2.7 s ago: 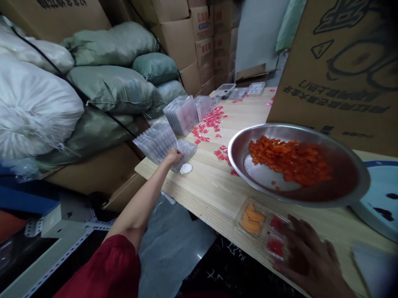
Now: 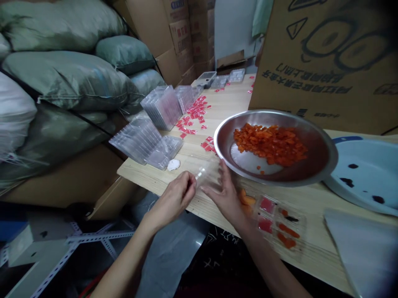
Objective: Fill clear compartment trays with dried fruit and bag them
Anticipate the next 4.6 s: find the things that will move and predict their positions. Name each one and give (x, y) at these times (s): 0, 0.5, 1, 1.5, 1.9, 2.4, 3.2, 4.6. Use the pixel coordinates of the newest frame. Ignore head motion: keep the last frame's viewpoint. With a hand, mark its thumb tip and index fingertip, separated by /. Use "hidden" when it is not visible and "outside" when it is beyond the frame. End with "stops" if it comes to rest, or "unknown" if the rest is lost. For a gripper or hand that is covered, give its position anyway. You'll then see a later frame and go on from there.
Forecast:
clear compartment tray of dried fruit: (267, 217) (267, 217) (267, 217) (267, 210) (267, 225) (262, 229) (289, 236) (340, 274)
clear plastic lid: (208, 175) (229, 210) (276, 246) (268, 209) (268, 225) (264, 230) (291, 237) (343, 275)
clear plastic packaging bag: (364, 252) (364, 252) (364, 252) (364, 252) (364, 252) (389, 261) (385, 262) (386, 264)
left hand: (195, 184)/(194, 189) (236, 258)/(238, 236) (240, 241)/(243, 240) (244, 188)/(241, 180) (255, 220)/(240, 202) (253, 233)/(246, 219) (280, 240)/(268, 221) (349, 278)/(323, 255)
right hand: (203, 187)/(221, 161) (223, 217)/(220, 184) (326, 281)/(318, 252) (307, 228)/(309, 216) (310, 229)/(302, 219) (384, 292)/(368, 294) outside (395, 285)/(376, 283)

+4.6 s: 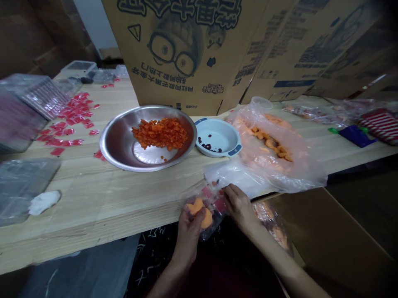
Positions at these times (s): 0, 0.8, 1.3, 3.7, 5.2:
clear compartment tray of dried fruit: (206, 207) (202, 214) (202, 204) hidden hidden
clear plastic lid: (206, 207) (202, 215) (202, 204) hidden hidden
clear plastic packaging bag: (227, 184) (223, 189) (219, 191) hidden hidden
left hand: (206, 207)/(200, 201) (203, 214)/(199, 206) (198, 212)/(194, 206) (141, 226)/(145, 218) outside
right hand: (224, 194)/(221, 198) (213, 193)/(206, 187) (205, 215)/(193, 210) unknown

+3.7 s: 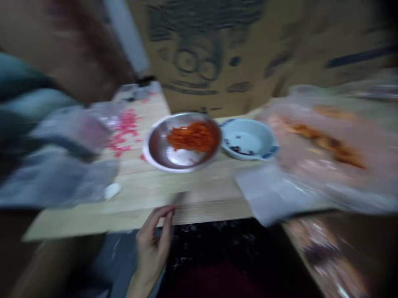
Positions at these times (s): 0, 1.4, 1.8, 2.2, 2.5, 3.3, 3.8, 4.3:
clear compartment tray: hidden (6, 183) (3, 177) outside (166, 200) (192, 194) stops
dark raisin: hidden hidden hidden hidden hidden hidden (232, 147) (221, 169)
small orange dried fruit piece: hidden hidden hidden hidden hidden hidden (182, 132) (187, 150)
left hand: (169, 219)/(172, 213) (21, 184)/(12, 191) (10, 186)/(13, 186) outside (155, 228)/(161, 231) (189, 158)/(191, 156) (184, 143)/(186, 137) (185, 155)/(188, 152)

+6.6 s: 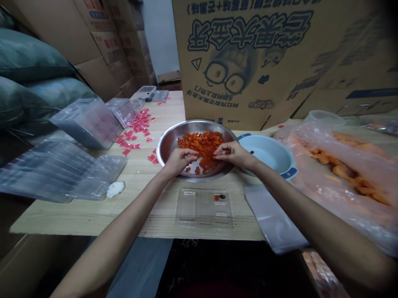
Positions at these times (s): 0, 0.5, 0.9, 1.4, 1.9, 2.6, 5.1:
pinch of orange dried fruit pieces: (197, 155) (222, 202) (222, 206) stops
pinch of orange dried fruit pieces: (215, 155) (229, 165) (221, 217) stops
small red sachets: hidden hidden (154, 159) (154, 159) (173, 171) (206, 193) (206, 206)
left hand: (197, 158)/(198, 155) (223, 202)/(227, 204) (220, 205)/(225, 205) (151, 168)/(153, 167) unknown
right hand: (214, 159)/(216, 156) (229, 167)/(233, 165) (226, 216)/(226, 220) (229, 220)/(221, 213) (222, 228)/(211, 219) (225, 239)/(212, 223) (380, 167)/(387, 169)

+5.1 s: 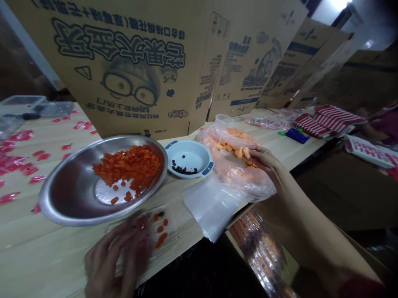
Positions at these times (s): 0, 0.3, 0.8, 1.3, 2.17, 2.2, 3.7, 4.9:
clear compartment tray: (142, 238) (142, 238) (142, 238) (142, 238) (126, 249) (126, 249) (103, 271) (144, 267)
clear plastic lid: hidden hidden hidden hidden hidden hidden outside (147, 265)
small orange dried fruit piece: (155, 218) (155, 218) (155, 218) (155, 218) (155, 218) (155, 218) (155, 218) (160, 226)
pinch of orange dried fruit pieces: (162, 240) (162, 240) (162, 240) (162, 240) hidden hidden hidden (176, 241)
small red sachets: (142, 234) (142, 234) (142, 234) (142, 234) (121, 261) (122, 260) (103, 271) (148, 258)
orange crescent mango slice: (241, 152) (171, 216) (109, 252) (96, 253) (92, 252) (93, 251) (77, 265) (118, 281)
orange crescent mango slice: (246, 152) (177, 213) (120, 248) (138, 239) (91, 269) (95, 266) (71, 290) (134, 297)
left hand: (141, 242)/(142, 230) (171, 228)/(168, 216) (118, 255)/(113, 240) (100, 253)/(97, 248) (95, 272)/(102, 261) (100, 270)/(107, 258) outside (124, 289)/(122, 273)
right hand: (243, 152)/(247, 152) (182, 205)/(183, 201) (121, 241)/(125, 232) (144, 231)/(146, 223) (109, 255)/(105, 245) (111, 254)/(107, 245) (118, 296)/(119, 271) (168, 220)/(165, 213)

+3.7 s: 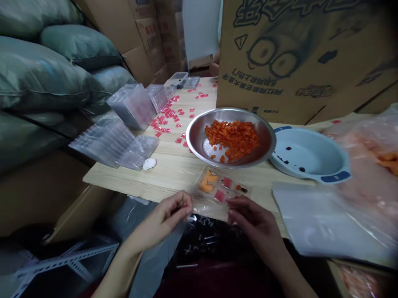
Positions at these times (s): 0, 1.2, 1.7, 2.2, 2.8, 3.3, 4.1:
clear compartment tray: (223, 190) (236, 209) (229, 207) (256, 209) (274, 226) (289, 227) (294, 225)
clear plastic lid: (210, 207) (234, 210) (227, 207) (253, 209) (270, 227) (285, 228) (289, 225)
clear plastic packaging bag: (317, 219) (317, 219) (315, 208) (313, 211) (313, 213) (317, 214) (314, 219)
dark raisin: (244, 190) hidden (239, 187) (262, 184) (279, 194) (295, 204) (294, 199)
small orange dried fruit piece: (238, 188) (243, 194) (234, 189) (259, 187) (276, 197) (293, 207) (293, 204)
pinch of orange dried fruit pieces: hidden hidden (247, 195) (276, 193) hidden hidden (314, 214)
pinch of orange dried fruit pieces: hidden (253, 214) (247, 207) (276, 208) hidden hidden (318, 228)
small red sachets: (223, 190) (240, 206) (234, 203) (262, 202) (284, 225) (297, 224) (305, 223)
orange crescent mango slice: (211, 176) (219, 203) (213, 202) (239, 204) (257, 219) (269, 218) (282, 223)
orange crescent mango slice: (206, 186) (222, 220) (218, 220) (248, 223) (264, 242) (281, 244) hidden
left hand: (189, 213)/(188, 215) (221, 210)/(214, 201) (217, 210)/(212, 200) (243, 213)/(236, 204) (265, 228)/(259, 219) (278, 228)/(271, 221) (280, 246)/(278, 241)
right hand: (231, 210)/(231, 197) (260, 193)/(257, 186) (292, 219)/(298, 226) (298, 208)/(302, 219) (292, 200)/(290, 205) (312, 235)/(299, 223) (265, 270)/(269, 219)

